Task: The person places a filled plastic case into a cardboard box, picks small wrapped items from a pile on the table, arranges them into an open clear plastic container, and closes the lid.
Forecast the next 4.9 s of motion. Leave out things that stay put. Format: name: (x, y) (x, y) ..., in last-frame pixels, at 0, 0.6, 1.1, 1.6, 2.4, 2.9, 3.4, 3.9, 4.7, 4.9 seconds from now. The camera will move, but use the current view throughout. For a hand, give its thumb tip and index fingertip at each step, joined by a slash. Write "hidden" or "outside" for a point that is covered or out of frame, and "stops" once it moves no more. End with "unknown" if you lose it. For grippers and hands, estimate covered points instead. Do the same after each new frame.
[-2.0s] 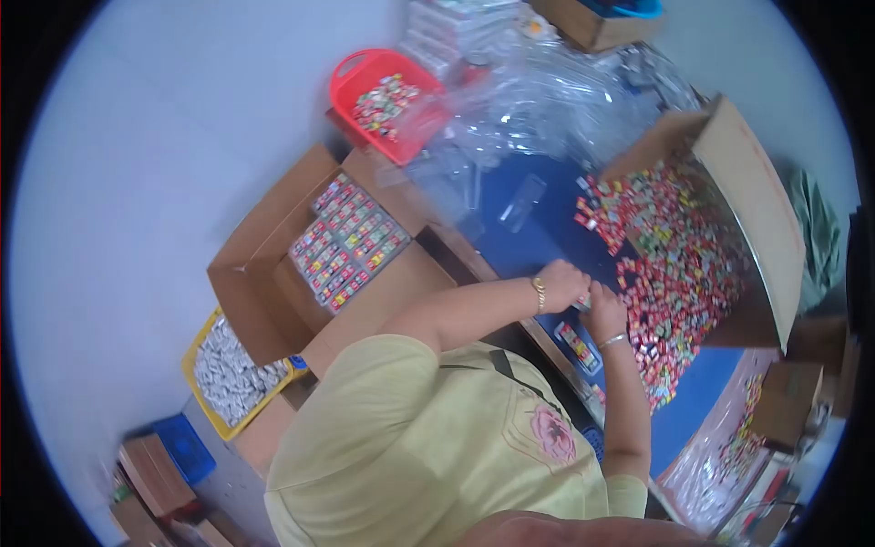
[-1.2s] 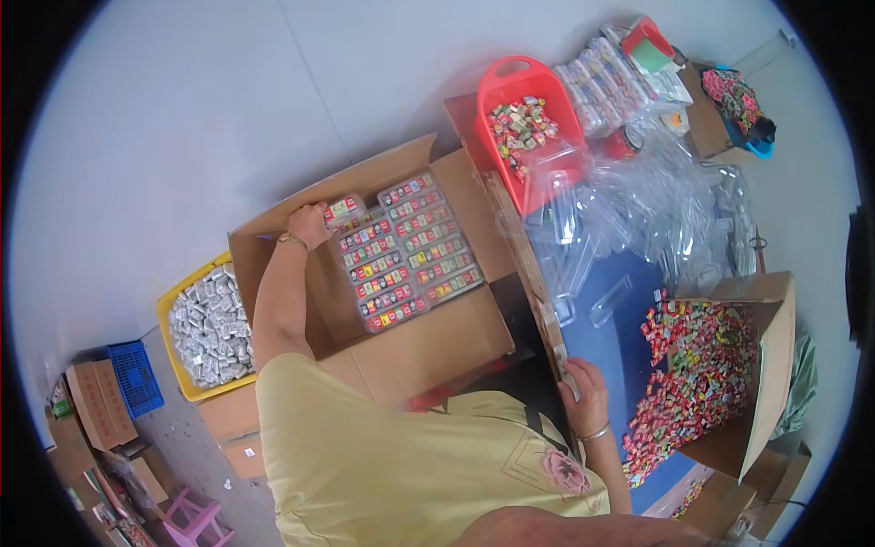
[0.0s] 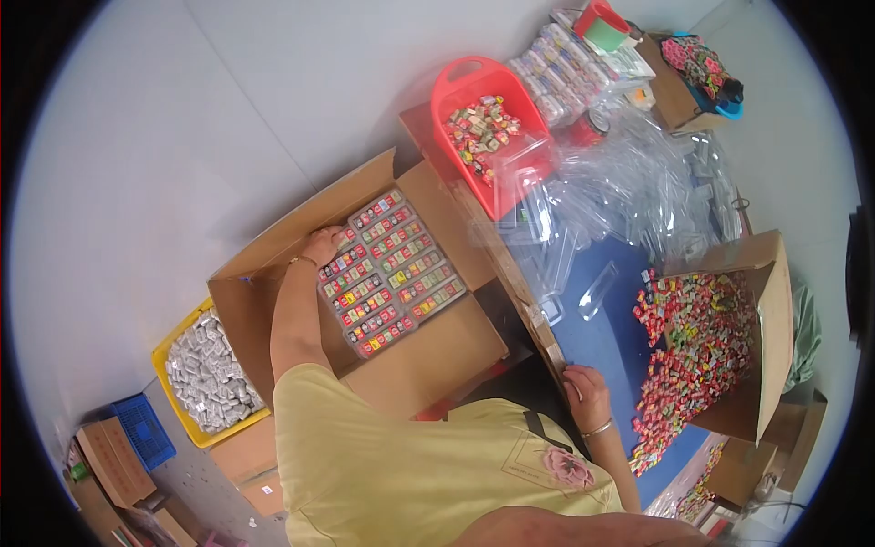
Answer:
closed plastic case of wrapped items: (339, 239) (360, 274) hidden hidden hidden hidden hidden hidden hidden hidden
clear plastic tray: (597, 291) (602, 288) (614, 337) (622, 382) (637, 419) stops
left hand: (343, 232)/(340, 232) (512, 342)/(518, 334) (628, 383)/(645, 376) (606, 380)/(612, 373) (619, 410)/(627, 407) (645, 381)/(653, 379) (637, 379)/(643, 376) (642, 378)/(650, 373) (654, 364)/(658, 361) (657, 351)/(661, 348)
right hand: (568, 382)/(568, 375) (592, 300)/(607, 285) (619, 386)/(620, 376) (605, 436)/(620, 420) (647, 386)/(655, 379) (641, 388)/(649, 382) (650, 394)/(656, 390) (645, 398)/(649, 390) (674, 368)/(676, 358) (667, 359)/(667, 350)

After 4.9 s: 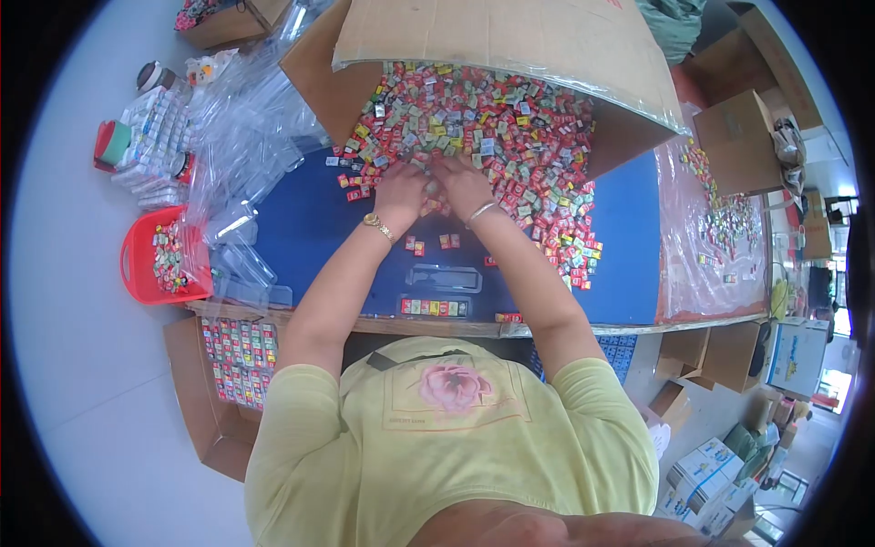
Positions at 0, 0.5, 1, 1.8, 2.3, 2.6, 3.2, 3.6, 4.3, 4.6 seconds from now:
left hand: (420, 190)/(423, 180) (434, 189)/(433, 185) (408, 237)/(401, 221) (418, 260)/(414, 234) (443, 249)/(445, 236) (439, 254)/(441, 243) (403, 260)/(405, 231) (413, 264)/(419, 240) (422, 266)/(425, 249) (411, 267)/(416, 243)
right hand: (444, 179)/(436, 172) (446, 185)/(442, 174) (427, 228)/(423, 223) (459, 193)/(462, 179) (455, 203)/(457, 190) (456, 210)/(453, 195) (459, 257)/(455, 231) (444, 261)/(439, 240) stops

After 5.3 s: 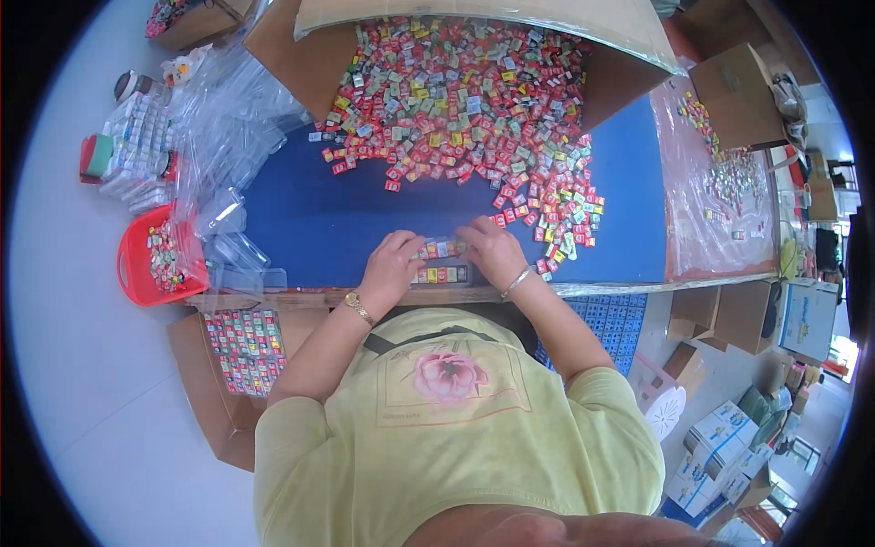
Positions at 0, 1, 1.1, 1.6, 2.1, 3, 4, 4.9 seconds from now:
clear plastic tray: (440, 250) (426, 278) stops
clear plastic tray: hidden hidden hidden (258, 147) (257, 139) (399, 230) (403, 242) (403, 242)
row of small multicolored wrapped items: (440, 250) (426, 279) stops
left hand: (421, 261)/(423, 245) (399, 274)/(403, 259) (396, 274)/(399, 261) (273, 170)/(268, 163) (270, 154)/(265, 153) (393, 253)/(397, 229) (389, 206)/(393, 192) (388, 203)/(385, 187)
right hand: (463, 252)/(460, 238) (465, 292)/(459, 272) (462, 292)/(457, 272) (463, 250)/(466, 242) (462, 246)/(467, 240) (435, 180)/(429, 164) (422, 192)/(425, 181) (409, 193)/(407, 177)

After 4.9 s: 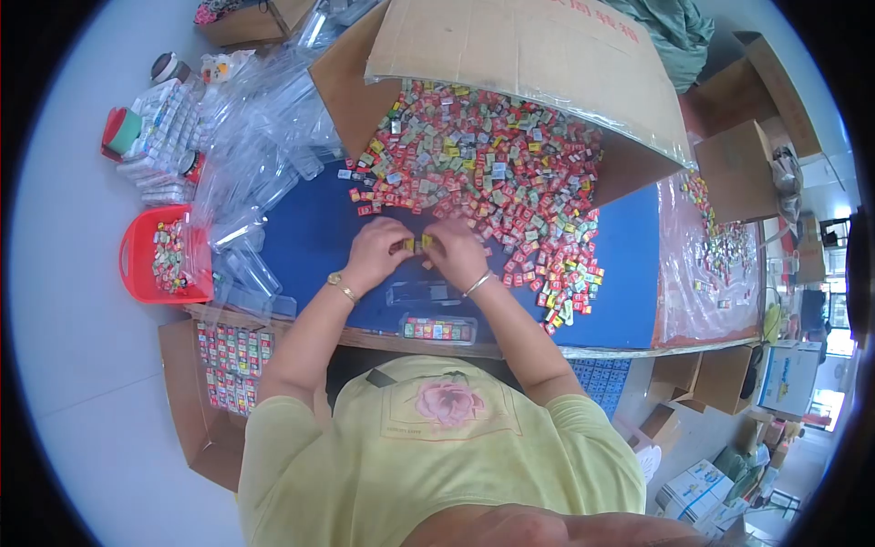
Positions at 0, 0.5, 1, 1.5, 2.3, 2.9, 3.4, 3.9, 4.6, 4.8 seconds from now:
clear plastic tray: (424, 293) (424, 293) (424, 293) (424, 293) (424, 293) (424, 293) (424, 293) (424, 293) (434, 309) (436, 332)
row of red and yellow wrapped items: (418, 245) (407, 250) (404, 252) (420, 249) (443, 249) (413, 248) (420, 285) (428, 294) (435, 310) (436, 335)
left hand: (409, 254)/(409, 238) (399, 259)/(399, 244) (394, 261)/(396, 238) (414, 259)/(413, 240) (440, 253)/(441, 233) (395, 265)/(399, 235) (409, 297)/(414, 278) (404, 299)/(410, 289) (399, 322)/(405, 292) (405, 346)/(411, 319)
right hand: (430, 248)/(431, 232) (421, 256)/(418, 242) (426, 260)/(426, 236) (438, 249)/(438, 236) (459, 264)/(462, 250) (445, 255)/(439, 235) (444, 291)/(436, 278) (450, 292)/(446, 286) (465, 319)/(457, 295) (468, 347)/(459, 325)

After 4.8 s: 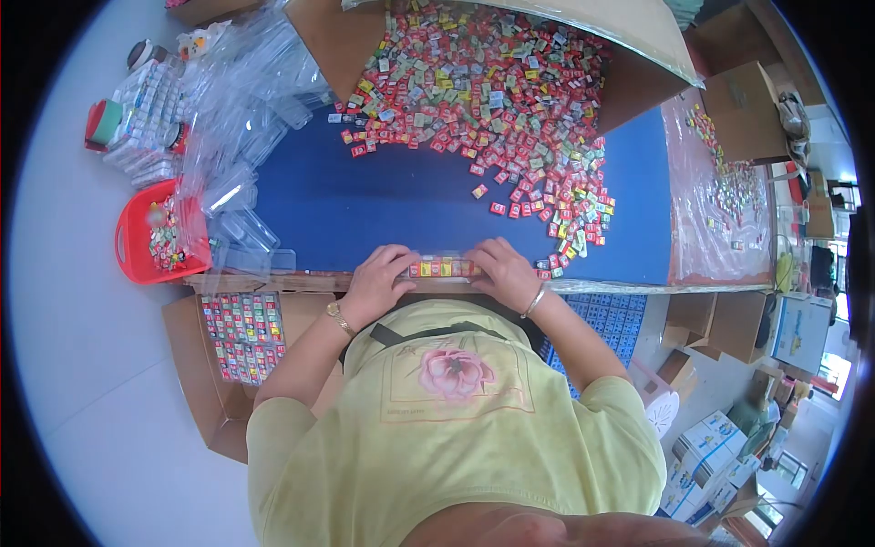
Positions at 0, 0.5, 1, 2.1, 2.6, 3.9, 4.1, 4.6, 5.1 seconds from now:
clear plastic tray: (443, 267) (447, 249) stops
clear plastic tray: hidden hidden hidden (270, 184) (316, 182) (317, 191) stops
row of red and yellow wrapped items: (443, 268) (447, 249) stops
left hand: (412, 286)/(415, 256) (416, 263)/(415, 236) (396, 252)/(393, 229) (271, 200)/(263, 188) (317, 190)/(305, 172) (449, 268)/(454, 255) (451, 267)/(455, 255) (449, 267)/(454, 255) (409, 239)/(398, 228)
right hand: (478, 283)/(467, 258) (474, 265)/(475, 234) (481, 261)/(480, 232) (506, 218)/(507, 208) (471, 259)/(471, 245) (560, 238)/(561, 226) (554, 237)/(554, 225) (469, 259)/(466, 250) (477, 253)/(485, 241)

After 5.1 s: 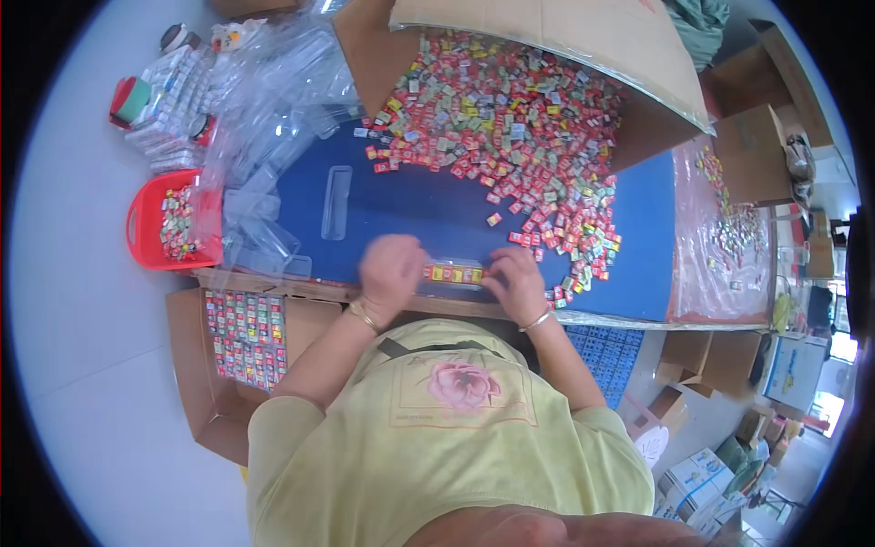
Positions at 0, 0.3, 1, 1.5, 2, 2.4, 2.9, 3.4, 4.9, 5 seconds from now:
clear plastic tray: (336, 202) (334, 192) (447, 234) stops
left hand: (424, 260)/(414, 247) (333, 209)/(321, 193) (436, 204)/(435, 187) (435, 197)/(435, 177) (442, 175)/(446, 160) (428, 211)/(429, 198) (447, 164)/(451, 154) (453, 208)/(449, 194) (441, 219)/(435, 197) (442, 218)/(436, 196)
right hand: (487, 279)/(496, 268) (509, 248)/(514, 239) (459, 197)/(461, 189) (479, 210)/(476, 191) (474, 191)/(474, 180) (482, 195)/(488, 185) (488, 165)/(485, 149) (475, 210)/(473, 191) (460, 208)/(460, 194) (454, 211)/(451, 196)

